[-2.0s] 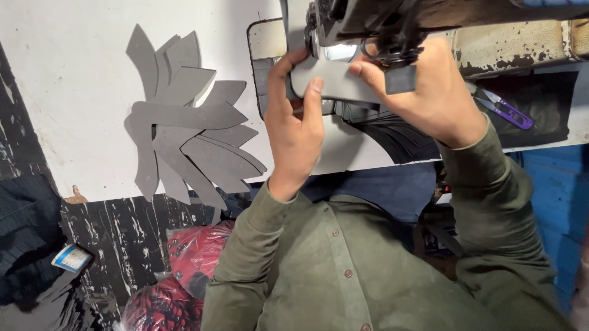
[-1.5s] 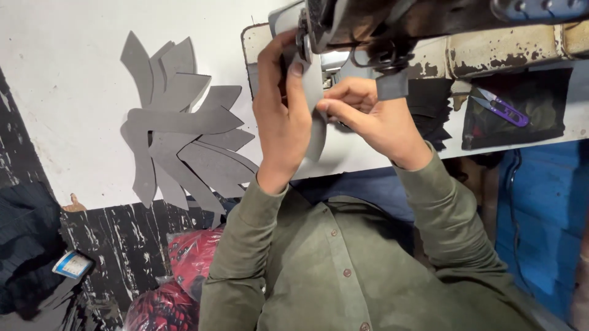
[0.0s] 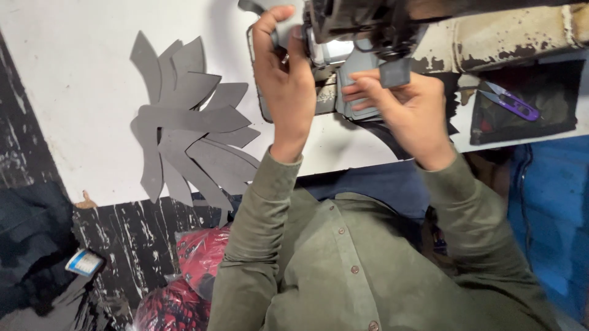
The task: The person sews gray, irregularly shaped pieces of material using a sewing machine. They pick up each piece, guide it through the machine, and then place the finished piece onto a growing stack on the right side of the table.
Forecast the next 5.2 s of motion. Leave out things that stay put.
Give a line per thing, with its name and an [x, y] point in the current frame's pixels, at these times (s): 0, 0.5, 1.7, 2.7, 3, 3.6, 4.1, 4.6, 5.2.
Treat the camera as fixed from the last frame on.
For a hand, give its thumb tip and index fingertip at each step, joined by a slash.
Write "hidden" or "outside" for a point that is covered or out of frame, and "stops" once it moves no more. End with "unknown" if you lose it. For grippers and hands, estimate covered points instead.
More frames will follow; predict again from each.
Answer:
gray curved fabric piece: [173, 119] [188, 116] [171, 137] [277, 170] [288, 171] [300, 186] [312, 175] [310, 169] [308, 169]
black curved fabric piece: hidden [380, 96] [368, 100] [297, 165] [289, 147] [270, 105] [290, 175] stops
pile of gray fabric pieces: [193, 131] [202, 126] [213, 98] stops
left hand: [297, 30]/[294, 18] [183, 130]/[185, 91] [161, 151]/[164, 142] [266, 167]/[274, 155] [280, 164]/[289, 159] [270, 141]/[292, 130] [295, 114]/[308, 93] [301, 111]/[312, 90] [300, 109]/[313, 89]
right hand: [363, 80]/[351, 79] [507, 113]/[512, 100] [371, 133]/[374, 131] [298, 195]/[298, 190] [306, 204]/[303, 201] [323, 208]/[320, 204] [329, 202]/[324, 198] [325, 199]/[320, 195] [322, 199]/[316, 197]

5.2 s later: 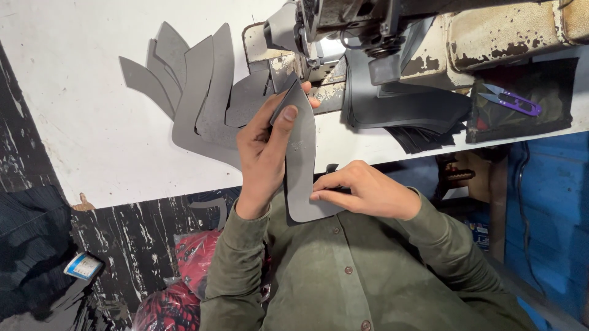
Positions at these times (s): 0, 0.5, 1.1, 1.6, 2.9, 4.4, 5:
gray curved fabric piece: [300, 167] [300, 167] [300, 167] [300, 166] [301, 165] [295, 151] [284, 144]
left hand: [293, 108]/[305, 88] [293, 109]/[305, 89] [294, 108]/[306, 89] [295, 106]/[307, 86] [299, 106]/[310, 84] [295, 97]/[294, 76] [293, 66]/[288, 58]
right hand: [319, 197]/[313, 195] [317, 197]/[313, 195] [316, 197]/[312, 195] [316, 196]/[311, 194] [315, 197]/[312, 195] [297, 183]/[300, 181] [290, 171]/[295, 170]

